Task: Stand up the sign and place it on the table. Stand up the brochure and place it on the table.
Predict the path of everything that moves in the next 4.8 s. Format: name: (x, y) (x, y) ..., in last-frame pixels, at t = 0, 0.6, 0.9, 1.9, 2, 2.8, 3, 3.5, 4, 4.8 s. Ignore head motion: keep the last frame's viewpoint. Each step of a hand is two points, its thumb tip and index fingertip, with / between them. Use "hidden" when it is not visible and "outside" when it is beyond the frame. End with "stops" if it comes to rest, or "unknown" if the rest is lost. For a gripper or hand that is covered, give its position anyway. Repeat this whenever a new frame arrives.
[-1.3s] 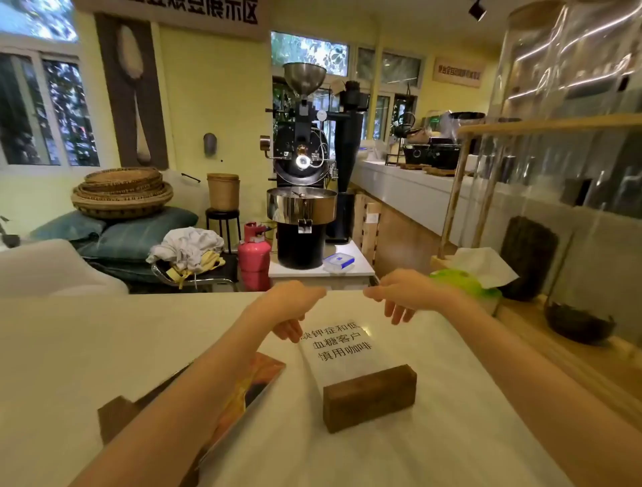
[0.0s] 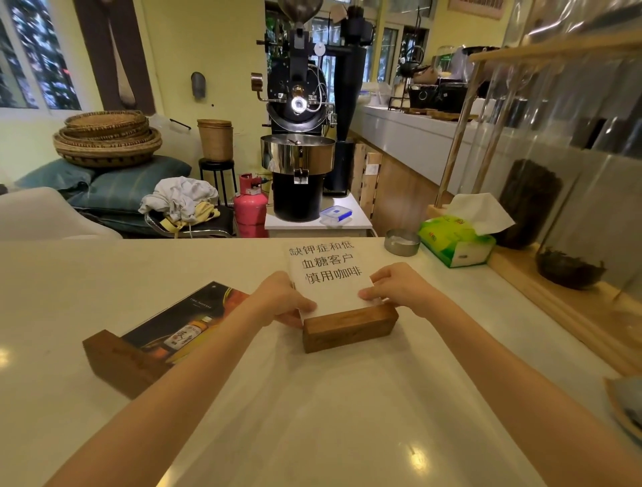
white Chinese text sign with wooden base: (336, 293) (333, 261) (334, 263) (333, 259) (333, 259) (333, 259) (333, 259) (333, 259) (333, 259) (340, 260)
bottle picture brochure with wooden base: (173, 339) (173, 339) (173, 339) (173, 339) (170, 345) (171, 333) (175, 305) (207, 269) (217, 269) (223, 270)
left hand: (317, 309)/(313, 297) (306, 278)/(296, 265) (306, 278)/(300, 264) (198, 291)/(203, 286) (182, 304)/(186, 295) (163, 318)/(169, 302) (169, 299)/(173, 273) (204, 280)/(195, 243) (218, 285)/(201, 251) (248, 302)/(201, 242)
right hand: (356, 293)/(365, 284) (352, 279)/(364, 263) (352, 277)/(366, 261) (235, 323)/(241, 343) (230, 331)/(234, 351) (202, 340)/(214, 337) (211, 317)/(225, 305) (242, 290)/(253, 275) (250, 296)/(261, 274) (352, 284)/(360, 259)

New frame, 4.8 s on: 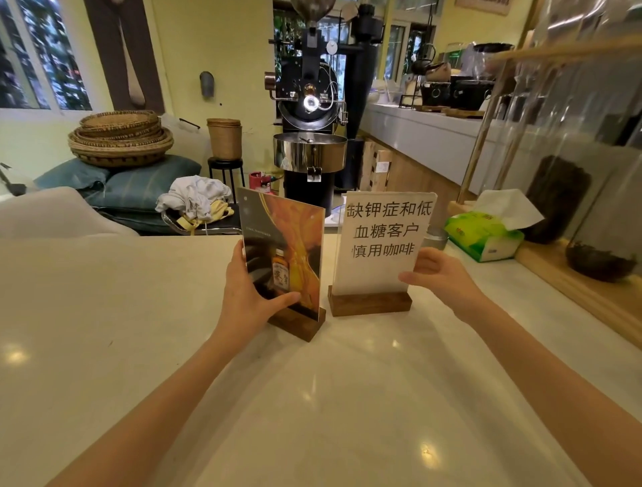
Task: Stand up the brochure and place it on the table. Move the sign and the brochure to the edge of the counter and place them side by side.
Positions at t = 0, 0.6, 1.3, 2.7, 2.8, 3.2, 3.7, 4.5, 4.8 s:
white Chinese text sign with wooden base: (381, 254) (417, 262) (546, 278) outside stops
bottle picture brochure with wooden base: (284, 263) (320, 254) (456, 243) (561, 239) (561, 239) (561, 239) (566, 236) (578, 233) (584, 232)
left hand: (301, 294)/(252, 237) (333, 284)/(289, 230) (461, 276)/(422, 219) (549, 277)/(536, 218) (547, 278)/(533, 221) (551, 285)/(534, 247) (544, 285)/(536, 282) (552, 286)/(552, 283) (579, 306)/(585, 298)
right hand: (398, 277)/(403, 253) (442, 281)/(432, 257) (585, 302)/(576, 278) outside outside outside (595, 209)/(600, 212) (607, 192)/(614, 205) outside

